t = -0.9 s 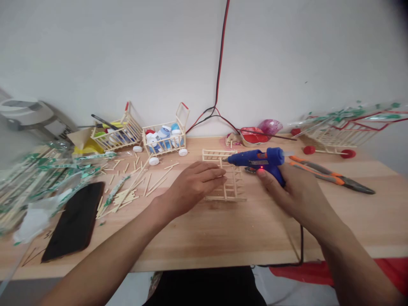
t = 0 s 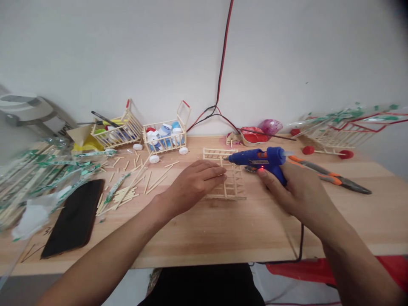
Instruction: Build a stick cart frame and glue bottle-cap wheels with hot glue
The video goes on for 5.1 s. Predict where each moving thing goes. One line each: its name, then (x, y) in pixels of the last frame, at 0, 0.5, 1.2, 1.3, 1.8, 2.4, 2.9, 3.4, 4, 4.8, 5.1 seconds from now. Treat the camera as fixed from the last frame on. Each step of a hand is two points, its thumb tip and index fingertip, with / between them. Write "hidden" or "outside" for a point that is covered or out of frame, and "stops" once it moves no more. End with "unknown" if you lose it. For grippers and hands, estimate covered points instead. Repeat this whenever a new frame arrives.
blue hot glue gun: (263, 160) (263, 160) (267, 160) (271, 159) (274, 156) (275, 157) (277, 158) (276, 158) (277, 159) (286, 177) (288, 179)
left hand: (222, 184)/(229, 179) (221, 183)/(229, 179) (222, 183)/(230, 180) (222, 184)/(230, 181) (219, 180)/(229, 179) (223, 183)/(231, 179) (223, 182)/(231, 179) (222, 182)/(231, 177) (222, 183)/(230, 180) (209, 172)/(219, 172) (210, 175)/(223, 174)
right hand: (259, 170)/(272, 181) (259, 170)/(272, 182) (262, 170)/(278, 186) (265, 168)/(274, 184) (271, 162)/(265, 172) (273, 163)/(265, 172) (274, 163)/(266, 173) (274, 165)/(264, 174) (274, 164)/(266, 174) (282, 187)/(278, 201) (285, 190)/(281, 205)

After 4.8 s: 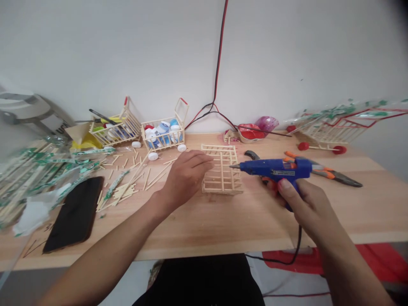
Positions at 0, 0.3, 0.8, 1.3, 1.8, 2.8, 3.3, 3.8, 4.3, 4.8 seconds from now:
blue hot glue gun: (280, 171) (282, 173) (293, 171) (291, 173) (272, 179) (268, 178) (267, 178) (268, 178) (270, 178) (271, 177)
left hand: (206, 167)/(217, 167) (207, 170)/(220, 169) (215, 177)/(225, 174) (216, 176)/(224, 172) (212, 173)/(219, 171) stops
right hand: (276, 179)/(273, 193) (279, 182)/(276, 197) (288, 182)/(282, 192) (287, 184)/(279, 195) (269, 190)/(274, 206) (262, 189)/(278, 209) (262, 189)/(282, 211) (262, 189)/(279, 211) (264, 190)/(278, 210) (266, 188)/(274, 208)

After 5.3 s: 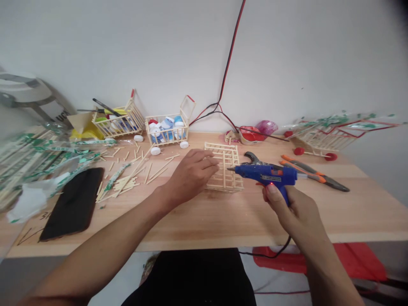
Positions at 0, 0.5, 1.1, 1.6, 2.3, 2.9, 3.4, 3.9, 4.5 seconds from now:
blue hot glue gun: (272, 176) (267, 176) (269, 176) (274, 176) (268, 177) (281, 174) (283, 175) (290, 169) (282, 175)
left hand: (214, 169)/(219, 170) (213, 169)/(219, 170) (214, 169)/(220, 171) (215, 170)/(220, 171) (214, 169)/(220, 171) (218, 174)/(226, 173) (218, 174)/(227, 173) (195, 149)/(209, 146) (152, 172)/(155, 174)
right hand: (267, 186)/(268, 202) (263, 186)/(274, 207) (264, 185)/(268, 202) (269, 184)/(268, 201) (264, 186)/(267, 205) (276, 185)/(272, 201) (278, 185)/(273, 202) (291, 174)/(278, 181) (284, 182)/(269, 184)

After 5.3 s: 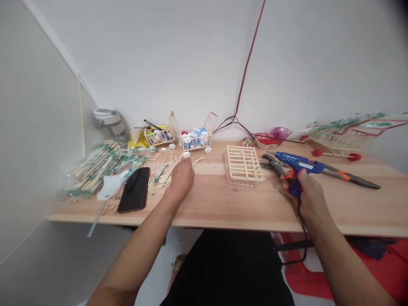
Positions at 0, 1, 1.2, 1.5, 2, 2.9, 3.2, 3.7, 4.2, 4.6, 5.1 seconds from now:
blue hot glue gun: (297, 166) (301, 166) (304, 164) (306, 165) (304, 168) (280, 183) (278, 184) (276, 183) stops
thin wooden stick: hidden (193, 155) (195, 153) (204, 148) (233, 149) (224, 156) (224, 157) stops
left hand: (187, 168)/(191, 167) (196, 157)/(197, 154) (198, 158)/(197, 158) (209, 146)/(204, 147) (233, 149)/(235, 153) (230, 155)/(231, 155) (229, 154)/(231, 156) stops
right hand: (299, 168)/(288, 175) (299, 168)/(288, 170) (302, 167)/(290, 171) (306, 168)/(291, 174) (301, 172)/(290, 176) (275, 190)/(268, 202) (273, 191)/(268, 204) (271, 191)/(268, 205) (269, 191)/(269, 205) stops

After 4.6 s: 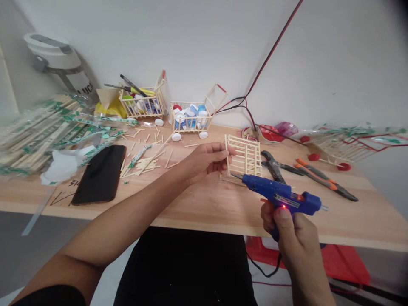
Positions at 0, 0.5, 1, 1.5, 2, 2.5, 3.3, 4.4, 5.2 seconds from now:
blue hot glue gun: (283, 197) (282, 196) (284, 199) (312, 186) (303, 184) (301, 185) (295, 183) hidden (308, 185)
thin wooden stick: (228, 155) (228, 156) (227, 155) (236, 169) (238, 175) (237, 177) (235, 178) (235, 178) (233, 168)
left hand: (236, 152)/(236, 156) (235, 153)/(236, 155) (235, 152)/(236, 155) (248, 171)/(249, 173) (248, 176)/(251, 179) (249, 176)/(251, 179) (248, 175)/(251, 178) (248, 175)/(251, 178) (244, 167)/(237, 164)
right hand: (275, 206)/(267, 217) (274, 206)/(267, 220) (276, 209)/(270, 223) (302, 196)/(286, 205) (294, 193)/(279, 203) (292, 195)/(278, 204) (285, 194)/(274, 201) unknown

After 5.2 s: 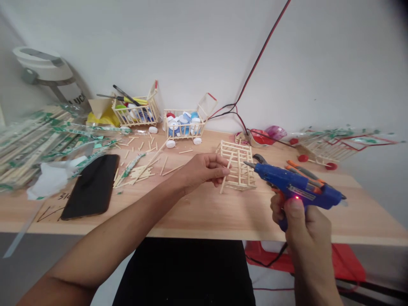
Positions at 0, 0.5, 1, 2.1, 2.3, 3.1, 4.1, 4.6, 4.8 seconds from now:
blue hot glue gun: (296, 187) (313, 182) (324, 179) (320, 190) stops
thin wooden stick: (226, 173) (221, 161) (221, 160) (225, 162) (229, 162) (238, 159) (237, 161) (233, 161) (233, 161)
left hand: (236, 173)/(230, 169) (230, 161)/(220, 159) (228, 159)/(218, 158) (234, 163)/(223, 164) (240, 162)/(226, 164) (251, 163)/(233, 161) (247, 162)/(229, 163) (239, 161)/(227, 163) (237, 160)/(227, 162)

